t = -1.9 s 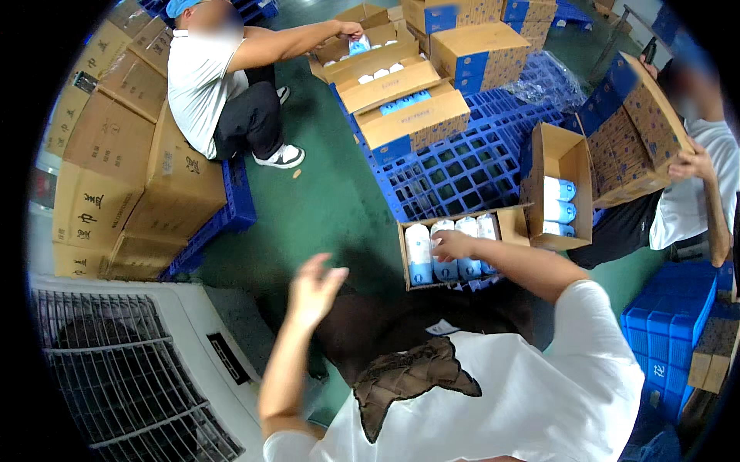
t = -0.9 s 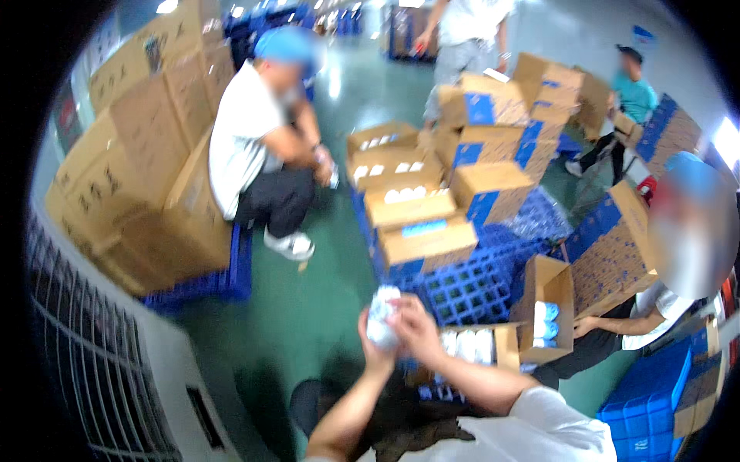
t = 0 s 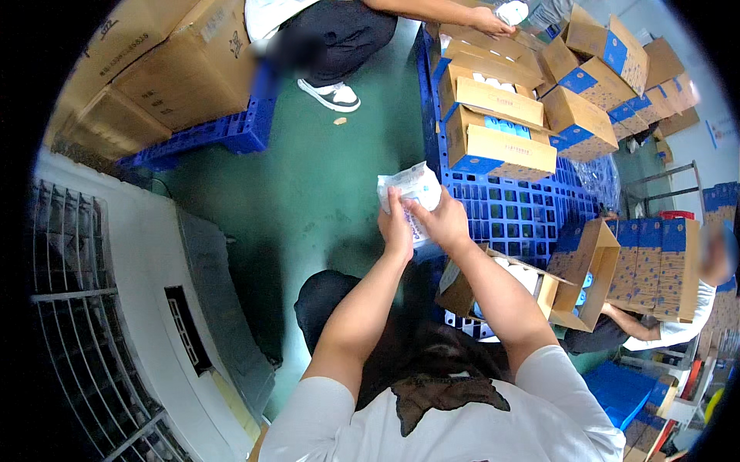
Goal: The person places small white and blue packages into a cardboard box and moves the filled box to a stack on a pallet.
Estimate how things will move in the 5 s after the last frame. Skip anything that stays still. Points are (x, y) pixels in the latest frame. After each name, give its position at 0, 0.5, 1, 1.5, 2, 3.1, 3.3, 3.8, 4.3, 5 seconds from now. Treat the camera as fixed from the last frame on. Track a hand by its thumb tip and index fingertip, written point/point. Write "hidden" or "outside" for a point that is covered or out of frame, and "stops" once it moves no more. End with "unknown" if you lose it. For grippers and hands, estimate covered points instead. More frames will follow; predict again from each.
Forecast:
white and blue wipe pack: (412, 203) (551, 258) (484, 281) stops
white and blue wipe pack: (492, 290) (492, 290) (492, 290) (486, 284) (523, 283) (436, 213) (436, 211) (449, 215) (539, 253) (497, 286)
left hand: (390, 189)/(404, 189) (487, 261)/(472, 230) (460, 276)/(461, 234) (458, 276)/(462, 234) (477, 274)/(466, 226) (419, 186)/(423, 187) (420, 186)/(423, 185) (439, 190)/(433, 190) (473, 217)/(463, 206) (466, 267)/(467, 239)
right hand: (408, 204)/(434, 197) (548, 278)/(546, 252) (477, 281)/(484, 279) (492, 263)/(495, 269) (529, 292)/(533, 296) (454, 180)/(451, 194) (456, 181)/(452, 191) (449, 201)/(459, 192) (558, 264)/(548, 241) (485, 288)/(503, 284)

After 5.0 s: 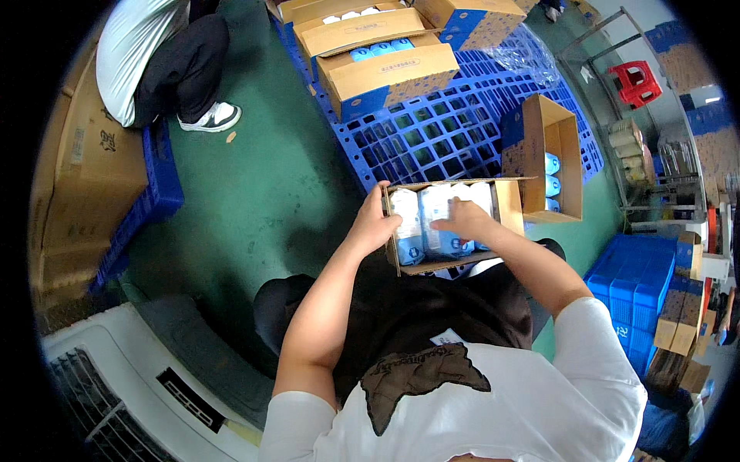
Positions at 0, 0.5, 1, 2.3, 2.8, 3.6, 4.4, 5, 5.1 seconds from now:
white and blue wipe pack: (462, 214) (459, 220) (464, 212) (278, 185) (493, 228) (468, 216) (460, 222) stops
white and blue wipe pack: (482, 208) (482, 208) (482, 208) (482, 208) (482, 208) (482, 208) (485, 220) (521, 228) (539, 232)
left hand: (396, 219)/(387, 187) (393, 216)/(384, 186) (418, 218)/(381, 169) (285, 160)/(288, 156) (419, 209)/(393, 175) (391, 209)/(384, 181) (368, 207)/(368, 179) (392, 195)/(368, 167) (405, 197)/(380, 158)
right hand: (434, 228)/(456, 213) (455, 204)/(467, 195) (480, 224)/(487, 225) (308, 153)/(319, 125) (515, 210)/(506, 189) (469, 232)/(479, 218) (478, 194)/(482, 189) (509, 216)/(512, 216) (513, 208)/(518, 207)

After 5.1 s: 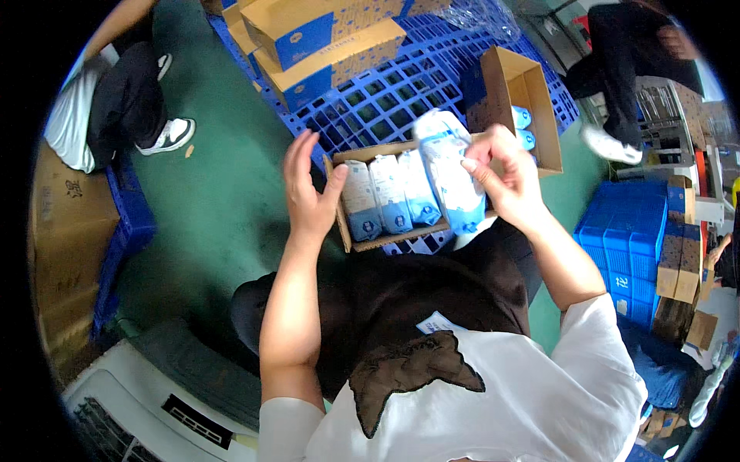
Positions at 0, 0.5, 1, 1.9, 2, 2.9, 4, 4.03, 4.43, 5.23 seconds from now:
open cardboard box with five wipe packs: (407, 194) (407, 194) (407, 194) (407, 194) (407, 194) (407, 194) (431, 192) (427, 191) (419, 192) (416, 189)
white and blue wipe pack: (451, 171) (226, 182) (230, 181) (241, 169) (243, 166) (287, 159) (478, 185) (471, 183) (456, 184) (448, 179)
white and blue wipe pack: (455, 179) (455, 179) (455, 179) (455, 179) (455, 179) (455, 179) hidden hidden hidden (472, 185)
left hand: (346, 170)/(315, 135) (193, 198)/(217, 158) (184, 206)/(203, 170) (207, 183)/(210, 176) (209, 179)/(213, 173) (244, 149)/(259, 141) (341, 178)/(335, 155) (342, 178)/(337, 156) (335, 181)/(333, 159) (329, 185)/(328, 162)
right hand: (466, 162)/(472, 160) (239, 248)/(206, 191) (260, 127)/(271, 122) (230, 162)/(244, 148) (234, 159)/(247, 145) (283, 146)/(284, 130) (462, 177)/(473, 156) (458, 173)/(479, 157) (452, 191)/(473, 170) (464, 171)/(472, 175)

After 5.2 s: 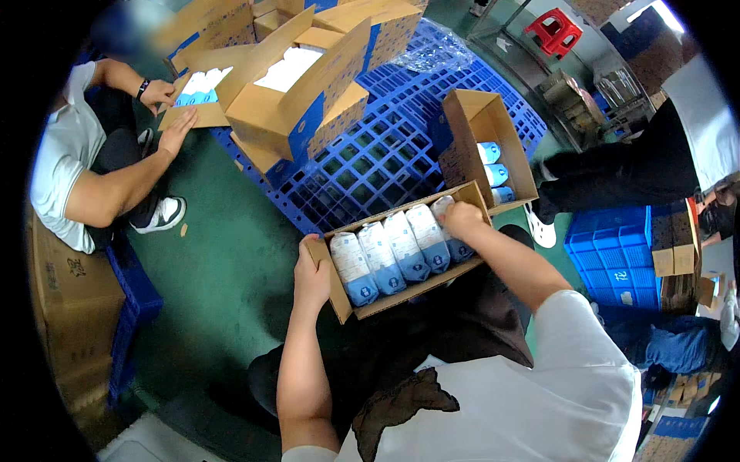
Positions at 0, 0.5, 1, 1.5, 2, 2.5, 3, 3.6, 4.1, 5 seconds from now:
open cardboard box with five wipe packs: (399, 252) (408, 253) (408, 253) (408, 253) (407, 250) (408, 240) (398, 240) (395, 245) (387, 265) (377, 329)
open cardboard box with three wipe packs: (486, 150) (486, 150) (486, 150) (486, 150) (486, 150) (486, 150) (486, 150) (486, 147) (482, 155) (400, 239)
white and blue wipe pack: (452, 228) (465, 227) (342, 234) (326, 228) (481, 243) (448, 208) (458, 215) (458, 215) (458, 215) hidden
left hand: (321, 258)/(315, 237) (345, 250)/(310, 225) (338, 238)/(316, 225) (325, 235)/(305, 216) (330, 236)/(320, 237) (324, 237)/(317, 240) (326, 258)/(307, 240) (315, 288)/(305, 260) (319, 307)/(314, 291) (308, 301)/(330, 284)
right hand: (442, 217)/(449, 218) (474, 230)/(480, 230) (341, 235)/(351, 205) (333, 230)/(338, 198) (458, 224)/(472, 202) (434, 211)/(445, 186) (461, 200)/(467, 197) (492, 200)/(497, 193) (466, 161)/(472, 154) (348, 302)/(348, 295)

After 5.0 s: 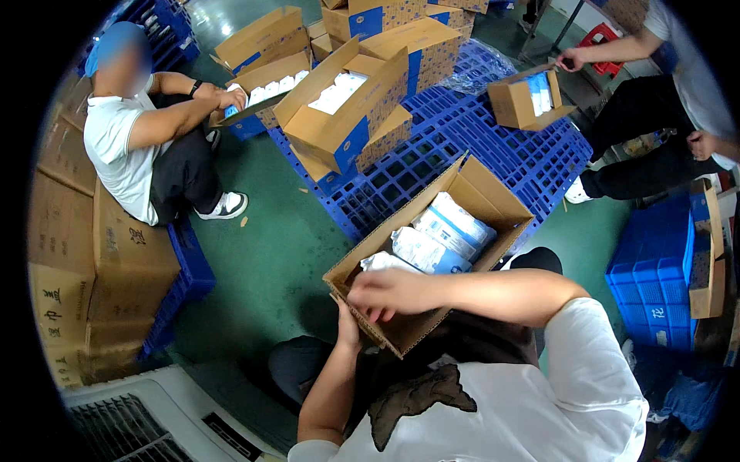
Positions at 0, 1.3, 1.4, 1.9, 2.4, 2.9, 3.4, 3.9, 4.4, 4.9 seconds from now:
open cardboard box with five wipe packs: (391, 329) (459, 251) stops
open cardboard box with three wipe packs: (428, 252) (515, 208) (521, 206) (522, 209) (517, 202) (517, 200) (520, 201) (531, 207) stops
open cardboard box with four wipe packs: (341, 106) (331, 106) (345, 101) (345, 121) (346, 120) (359, 145) (390, 201) (390, 220) (386, 227) (381, 223)
white and blue wipe pack: hidden (318, 106) (318, 106) (318, 106) (318, 106) (318, 106) (318, 106) (318, 106) (318, 106) (298, 254)
left hand: (337, 296)/(361, 285) (337, 140)/(320, 140) (347, 141)/(334, 140) (365, 167)/(356, 166) (365, 168)/(352, 166) (381, 203)/(375, 208) (398, 267)/(391, 269) (359, 253)/(332, 245) (358, 273)/(330, 244) (341, 257)/(331, 236)
right hand: (357, 296)/(362, 291) (574, 171)/(571, 159) (576, 171)/(574, 160) (579, 172)/(576, 161) (576, 170)/(574, 155) (576, 167)/(574, 156) (574, 164)/(572, 151) (390, 229)/(383, 226) (369, 244)/(366, 245) (351, 236)/(365, 235)

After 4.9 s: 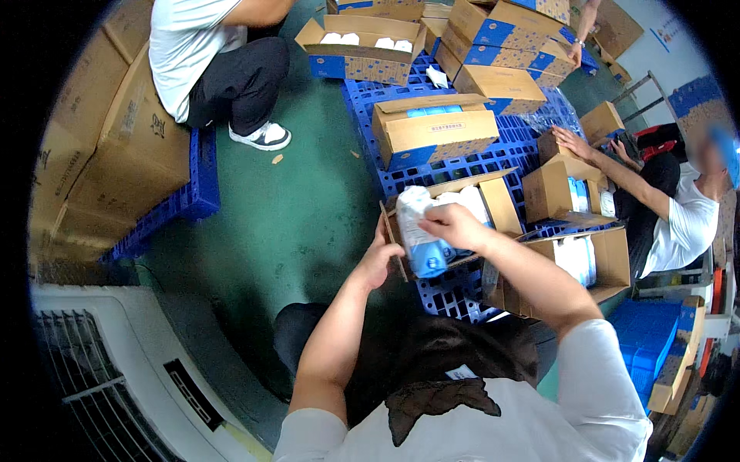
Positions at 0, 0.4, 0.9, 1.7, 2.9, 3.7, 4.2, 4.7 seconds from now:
open cardboard box with four wipe packs: (451, 225) (446, 227) (446, 227) (447, 229) (431, 235) (431, 235) (444, 232) (446, 228)
white and blue wipe pack: (421, 231) (318, 229) (286, 231) (410, 235) hidden (405, 240) stops
white and blue wipe pack: (446, 219) (446, 219) (446, 219) (446, 219) (365, 211) (442, 189) (445, 228) (436, 229)
left hand: (398, 241)/(387, 214) (345, 206)/(329, 194) (299, 210)/(304, 201) (396, 235)/(386, 212) (344, 200)/(333, 190) (366, 195)/(359, 188) (406, 231)/(388, 205) (405, 233)/(387, 206)
right hand: (423, 226)/(433, 229) (364, 198)/(372, 181) (317, 203)/(346, 191) (404, 241)/(424, 224) (348, 201)/(374, 170) (445, 213)/(435, 158) (431, 232)/(457, 209) (448, 213)/(459, 213)

